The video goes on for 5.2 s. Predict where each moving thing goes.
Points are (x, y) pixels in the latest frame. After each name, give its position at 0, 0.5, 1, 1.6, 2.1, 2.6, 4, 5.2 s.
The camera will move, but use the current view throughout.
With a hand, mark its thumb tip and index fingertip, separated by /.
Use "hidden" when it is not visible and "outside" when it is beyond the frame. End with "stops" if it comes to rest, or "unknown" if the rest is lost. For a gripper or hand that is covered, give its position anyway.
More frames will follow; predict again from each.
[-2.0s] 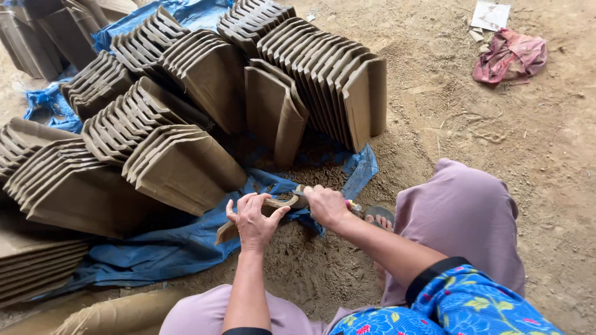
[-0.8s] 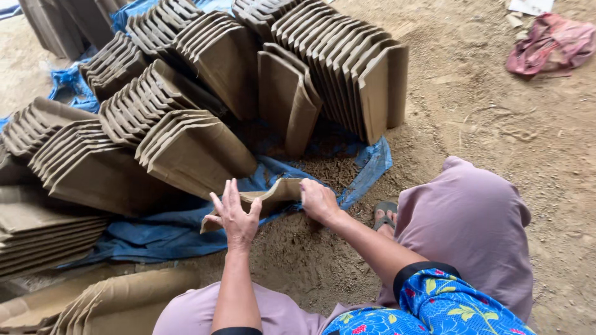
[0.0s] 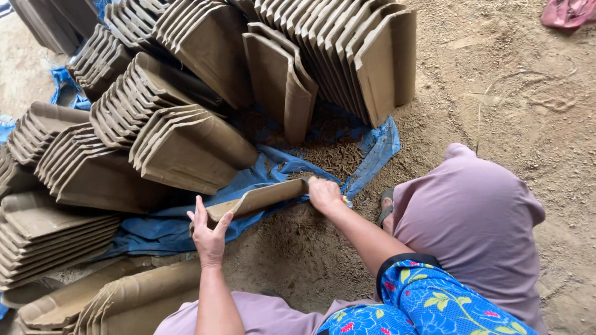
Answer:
curved clay roof tile: (255, 200) (251, 206) (261, 202) (259, 217) (267, 230) (262, 201) (280, 203) (273, 208)
small knife with pink handle: (324, 191) (286, 202) (339, 197) (321, 206) (324, 214) (318, 193) (318, 172) (328, 167)
left hand: (231, 214)/(198, 196) (234, 216)/(202, 195) (234, 218)/(201, 195) (226, 210)/(206, 196) (235, 221)/(235, 225) (245, 233)/(238, 223) (264, 232)/(264, 224) (249, 213)/(248, 212)
right hand: (316, 185)/(314, 187) (268, 202)/(268, 203) (329, 190)/(330, 196) (318, 206)/(320, 215) (317, 211)/(320, 217) (316, 194)/(317, 198) (317, 160)/(314, 174) (318, 166)/(315, 165)

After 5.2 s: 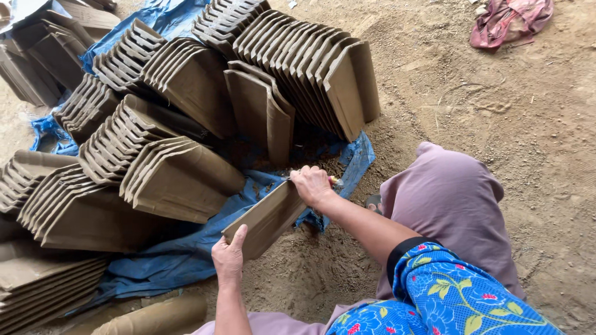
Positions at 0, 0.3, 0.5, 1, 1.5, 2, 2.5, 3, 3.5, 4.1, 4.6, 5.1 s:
curved clay roof tile: (266, 220) (268, 216) (262, 218) (257, 221) (255, 230) (254, 234) (266, 222) (264, 207) (272, 202) (270, 200) (264, 205) (280, 204)
small knife with pink handle: (312, 180) (325, 172) (316, 177) (317, 191) (344, 205) (301, 206) (298, 202) (272, 204) (293, 188) (304, 173) (292, 175) (324, 165)
left hand: (244, 226)/(242, 227) (242, 228)/(239, 230) (233, 231)/(231, 234) (219, 233)/(213, 237) (205, 247)/(206, 254) (211, 251)/(198, 257) (271, 223)/(262, 212) (254, 222)/(242, 214) (267, 213)/(261, 202) (263, 213)/(260, 204) (256, 218)/(252, 207) (279, 219)/(278, 208)
right hand: (303, 179)/(300, 179) (328, 177)/(327, 180) (311, 180)/(313, 179) (314, 189)/(312, 191) (340, 207)/(336, 209) (305, 205)/(299, 208) (297, 204)/(299, 207) (272, 206)/(268, 204) (293, 189)/(290, 188) (291, 168)/(292, 169) (288, 173)/(286, 172) (326, 169)/(327, 172)

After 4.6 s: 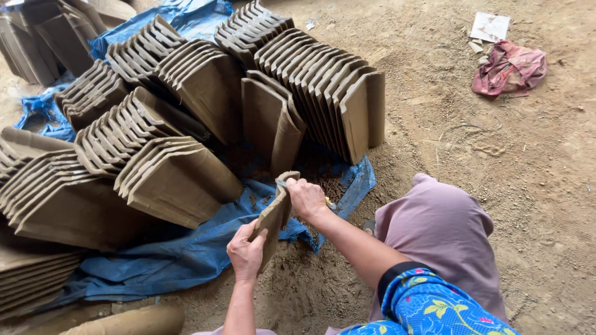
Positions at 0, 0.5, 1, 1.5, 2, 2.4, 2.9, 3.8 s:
curved clay roof tile: (273, 219) (290, 220) (269, 224) (271, 214) (257, 236) (244, 248) (241, 244) (178, 189)
small knife with pink handle: (300, 191) (331, 185) (287, 198) (257, 241) (294, 224) (286, 233) (285, 222) (213, 159)
left hand: (264, 231)/(261, 220) (287, 235)/(287, 223) (259, 236)/(256, 227) (253, 233)/(253, 227) (240, 254)/(221, 250) (204, 252)/(207, 260) (196, 258)/(194, 255) (139, 210)/(168, 212)
right hand: (296, 188)/(294, 187) (333, 190)/(333, 192) (281, 190)/(291, 211) (248, 236)/(262, 249) (290, 216)/(290, 214) (274, 227)/(287, 229) (272, 226)/(272, 226) (197, 155)/(202, 163)

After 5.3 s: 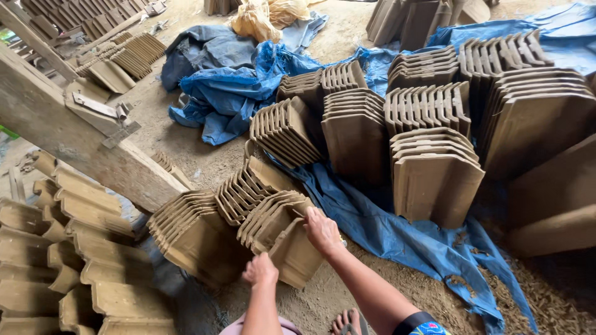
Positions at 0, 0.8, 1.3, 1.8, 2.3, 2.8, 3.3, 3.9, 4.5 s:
curved clay roof tile: (296, 251) (440, 256) (484, 274) (510, 279) (510, 280) (521, 284) (515, 280) (511, 281) (517, 283)
small knife with pink handle: (326, 233) (508, 230) (557, 250) (546, 294) (566, 285) (595, 281) (554, 288) (557, 284) (591, 278)
left hand: (269, 269)/(268, 259) (425, 249)/(425, 231) (497, 266)/(494, 243) (525, 282)/(524, 255) (521, 281)/(521, 254) (536, 289)/(534, 261) (530, 287)/(528, 260) (524, 281)/(523, 256) (533, 288)/(531, 259)
right hand: (304, 225)/(309, 219) (499, 233)/(502, 233) (550, 249)/(554, 253) (547, 294)/(546, 289) (567, 289)/(564, 283) outside (555, 284)/(550, 287) (559, 283)/(555, 280) (583, 270)/(588, 280)

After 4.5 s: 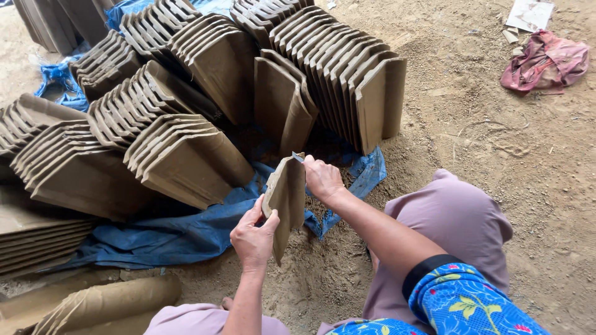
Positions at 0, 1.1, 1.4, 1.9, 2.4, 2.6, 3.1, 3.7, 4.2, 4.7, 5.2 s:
curved clay roof tile: (285, 203) (269, 209) (274, 197) (269, 207) (269, 210) (267, 211) (270, 211) stops
small knife with pink handle: (309, 165) (278, 198) (263, 218) (288, 187) (310, 180) (326, 199) (290, 197) (288, 203) (290, 208) (277, 205) (288, 204)
left hand: (276, 212)/(261, 194) (255, 216)/(246, 202) (250, 215)/(242, 201) (242, 214)/(236, 201) (243, 217)/(234, 203) (237, 220)/(230, 207) (236, 216)/(231, 207) (242, 213)/(238, 207) stops
right hand: (302, 164)/(310, 166) (273, 185)/(274, 205) (254, 207)/(265, 223) (283, 179)/(287, 190) (310, 179)/(310, 181) (317, 193)/(318, 198) (284, 194)/(287, 203) (283, 202)/(287, 205) (283, 205)/(289, 208) (271, 203)/(275, 206) (283, 202)/(287, 205)

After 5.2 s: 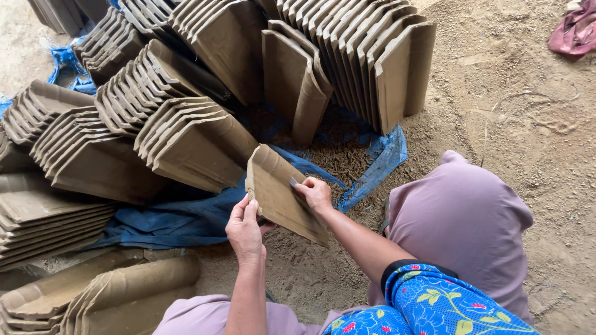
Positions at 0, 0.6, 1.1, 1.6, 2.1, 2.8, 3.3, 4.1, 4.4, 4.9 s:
curved clay roof tile: (282, 195) (277, 198) (275, 198) (277, 198) (277, 198) (274, 200) (272, 199) (276, 197) (275, 203) (285, 212)
small knife with pink handle: (301, 189) (303, 192) (307, 193) (300, 187) (306, 190) (314, 201) (306, 187) (313, 167) (312, 179) (315, 196)
left hand: (255, 202)/(251, 195) (248, 204)/(243, 197) (237, 208)/(232, 202) (238, 207)/(234, 200) (240, 206)/(236, 200) (232, 209)/(231, 203) (232, 208)/(231, 203) (246, 200)/(237, 188) (255, 203)/(247, 182) (294, 209)/(277, 205)
right hand: (295, 187)/(299, 190) (297, 188)/(300, 192) (302, 185)/(305, 194) (293, 180)/(296, 186) (300, 186)/(303, 191) (308, 196)/(312, 199) (300, 183)/(302, 185) (303, 157)/(301, 153) (309, 177)/(307, 180) (323, 200)/(318, 200)

